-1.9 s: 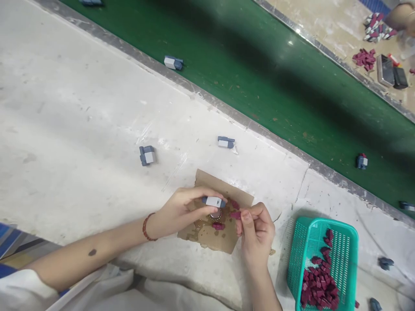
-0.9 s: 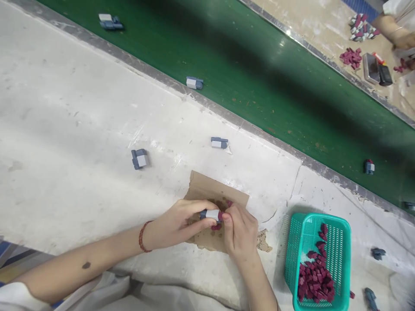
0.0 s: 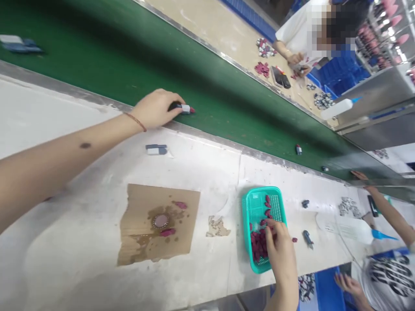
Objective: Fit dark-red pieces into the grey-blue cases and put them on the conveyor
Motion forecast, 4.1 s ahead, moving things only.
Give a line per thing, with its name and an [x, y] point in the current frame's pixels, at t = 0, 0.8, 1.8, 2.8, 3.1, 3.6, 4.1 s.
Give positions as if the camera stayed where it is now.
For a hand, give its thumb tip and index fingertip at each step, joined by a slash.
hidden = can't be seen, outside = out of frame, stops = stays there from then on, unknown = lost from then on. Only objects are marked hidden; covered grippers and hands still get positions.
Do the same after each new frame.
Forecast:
grey-blue case: [182, 108] [277, 145] stops
grey-blue case: hidden [153, 143] [112, 189] [134, 206] [135, 206] [133, 204] [134, 198]
dark-red piece: [192, 111] [205, 112] stops
dark-red piece: hidden [257, 223] hidden [138, 198] [135, 199] [139, 199] [145, 196]
left hand: [186, 108]/[185, 105] [154, 135]/[162, 147] [139, 194]/[151, 181] [153, 216]/[162, 212] [154, 217]/[163, 213] [151, 210]/[161, 214] [155, 203]/[167, 199]
right hand: [266, 225]/[262, 222] [260, 223]/[261, 222] [158, 217]/[150, 222] [174, 207]/[176, 206] [168, 208]/[170, 208] [167, 209]/[164, 206] [179, 205]/[171, 203]

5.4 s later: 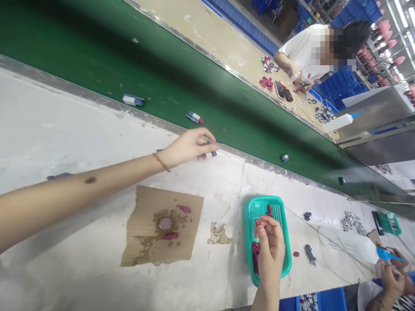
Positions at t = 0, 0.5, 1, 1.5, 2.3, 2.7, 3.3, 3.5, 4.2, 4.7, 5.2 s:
grey-blue case: [211, 148] [136, 177] [140, 182] [150, 196] [158, 219] [173, 209] [252, 163] [270, 153] stops
grey-blue case: [133, 100] [133, 100] [133, 100] [133, 100] [133, 100] [133, 100] [133, 100] [133, 100] [222, 146] [148, 185] [146, 197]
dark-red piece: [258, 224] [234, 220] [204, 214] [164, 208] [157, 213] [178, 207] [259, 163] [274, 155] stops
dark-red piece: hidden hidden hidden hidden hidden hidden [271, 212] [271, 210] [221, 221] [204, 215] [184, 209]
left hand: [220, 148]/[215, 145] [158, 183]/[156, 176] [161, 193]/[153, 185] [157, 204]/[174, 186] [164, 222]/[175, 220] [177, 215]/[187, 211] [208, 126]/[210, 117] [228, 140]/[232, 133] [227, 150]/[227, 151] [161, 175]/[163, 174] [159, 200]/[156, 193]
right hand: [261, 225]/[257, 221] [165, 216]/[162, 225] [161, 216]/[161, 229] [180, 208]/[178, 214] [172, 215]/[168, 224] [185, 213]/[181, 213] [271, 218]/[267, 214] [269, 217]/[265, 216] [223, 214]/[225, 220] [163, 218]/[162, 232] [168, 214]/[167, 227]

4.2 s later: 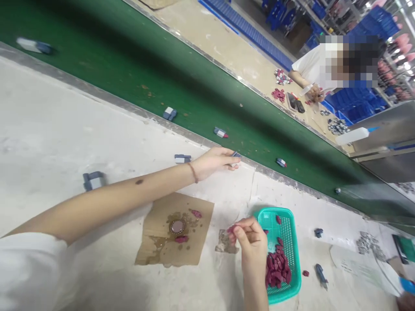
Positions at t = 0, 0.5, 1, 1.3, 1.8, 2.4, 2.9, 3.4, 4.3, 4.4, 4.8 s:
grey-blue case: [235, 156] [168, 191] [166, 202] [171, 207] [171, 211] [194, 190] [211, 163] [225, 140] stops
grey-blue case: [170, 113] [170, 113] [170, 113] [170, 113] [170, 113] [170, 113] [170, 113] [254, 154] [167, 201] [167, 201] [165, 208]
dark-red piece: [232, 231] [216, 224] [199, 216] [188, 211] [181, 211] [206, 196] [221, 166] [232, 142] stops
left hand: [239, 160]/[238, 161] [180, 182]/[179, 179] [175, 205]/[172, 197] [178, 215]/[177, 207] [181, 219]/[178, 214] [201, 193]/[203, 191] [226, 133]/[225, 128] [243, 155]/[247, 152] [170, 205]/[176, 199] [168, 206]/[176, 201] [169, 212]/[174, 210]
right hand: [234, 224]/[234, 229] [176, 223]/[173, 236] [180, 219]/[178, 232] [200, 208]/[200, 218] [190, 209]/[192, 219] [213, 210]/[205, 210] [270, 237]/[264, 230] [264, 233]/[261, 232] [175, 219]/[174, 236] [175, 219]/[173, 235] [181, 214]/[179, 229]

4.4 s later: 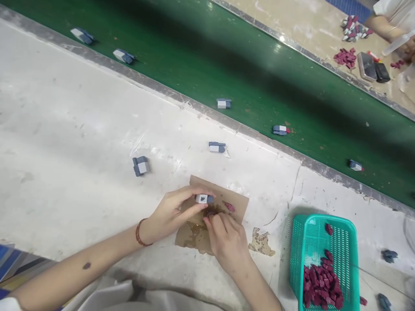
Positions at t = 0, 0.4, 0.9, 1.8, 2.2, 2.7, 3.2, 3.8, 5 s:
grey-blue case: [204, 199] [203, 207] [205, 217] [226, 214] [267, 119] [295, 126] stops
grey-blue case: [224, 104] [224, 104] [224, 104] [224, 104] [224, 104] [248, 130] [291, 175] [201, 191] [192, 191]
dark-red piece: hidden hidden [214, 216] [235, 217] [286, 125] [304, 129] stops
dark-red piece: hidden hidden hidden hidden hidden [351, 274] [316, 255] [238, 225] hidden
left hand: [204, 201]/[211, 196] [206, 209]/[210, 207] [211, 221]/[209, 219] [227, 214]/[227, 207] [252, 115]/[248, 117] [295, 149]/[300, 149] [276, 163]/[276, 165] [213, 191]/[214, 184] [209, 195]/[210, 198]
right hand: [211, 217]/[209, 231] [217, 212]/[215, 226] [221, 208]/[220, 219] [238, 226]/[231, 218] [336, 264]/[326, 252] [344, 267]/[334, 259] [300, 242]/[286, 231] [242, 213]/[236, 212] [211, 219]/[207, 233]

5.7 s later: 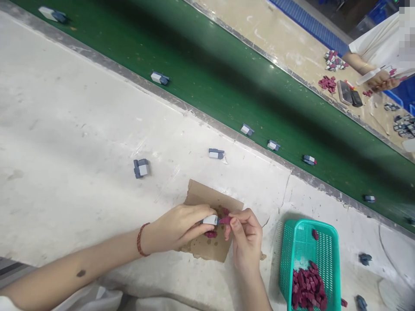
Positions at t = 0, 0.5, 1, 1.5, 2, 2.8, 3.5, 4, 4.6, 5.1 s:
grey-blue case: [210, 220] [212, 223] [239, 225] [277, 195] [316, 166] stops
grey-blue case: [274, 145] [274, 145] [274, 145] [274, 145] [274, 145] [313, 175] [246, 178] stops
grey-blue case: [247, 130] [247, 130] [247, 130] [247, 130] [299, 191] [287, 187] stops
grey-blue case: [160, 79] [160, 79] [160, 79] [160, 79] [160, 79] [160, 79] [254, 129] [204, 194] [203, 203] [209, 212]
dark-red piece: [225, 220] [226, 225] [262, 233] [298, 192] [321, 166] stops
dark-red piece: hidden hidden hidden hidden hidden [326, 255] [290, 258] hidden hidden [224, 215]
left hand: [212, 223]/[214, 226] [213, 224]/[209, 234] [237, 226]/[231, 230] [271, 138]/[266, 136] [296, 193]/[294, 188] [296, 175]/[303, 177] [248, 132]/[253, 128] [215, 197]/[208, 188] [208, 207]/[207, 196] [215, 220]/[209, 210]
right hand: [234, 217]/[229, 221] [227, 220]/[222, 224] [252, 223]/[241, 224] [329, 268]/[319, 258] [326, 268]/[322, 253] [316, 252]/[308, 246] [281, 243]/[273, 242] [214, 228]/[203, 230] [214, 223]/[207, 228] [230, 213]/[224, 214]

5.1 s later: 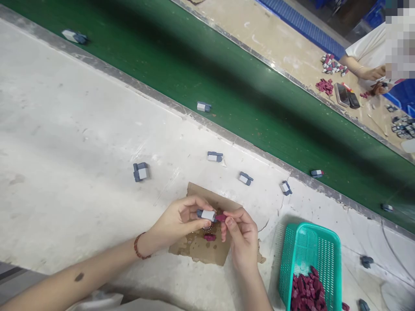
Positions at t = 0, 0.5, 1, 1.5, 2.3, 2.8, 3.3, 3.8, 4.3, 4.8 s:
grey-blue case: [207, 215] [205, 221] [218, 174] [221, 115] [254, 128] stops
grey-blue case: [204, 107] [204, 107] [204, 107] [204, 107] [266, 148] [206, 209] [196, 216] [196, 219] [207, 233] [204, 231]
dark-red piece: [220, 218] [218, 225] [237, 183] hidden hidden [261, 131] stops
dark-red piece: hidden hidden hidden hidden [282, 263] [238, 229] [208, 222] [215, 226] [224, 231] [216, 232]
left hand: [213, 223]/[207, 213] [211, 227]/[211, 220] [226, 178]/[225, 172] [236, 120]/[232, 113] [256, 151]/[254, 142] [210, 218]/[206, 204] [201, 216]/[201, 204] [201, 222]/[198, 210] [208, 237]/[208, 228] [206, 237]/[210, 230]
right hand: [228, 216]/[223, 217] [218, 225]/[215, 226] [256, 236]/[248, 225] [320, 283]/[306, 266] [286, 263]/[282, 256] [238, 231]/[237, 223] [212, 231]/[201, 228] [212, 232]/[201, 232] [227, 234]/[229, 232] [218, 234]/[215, 231]

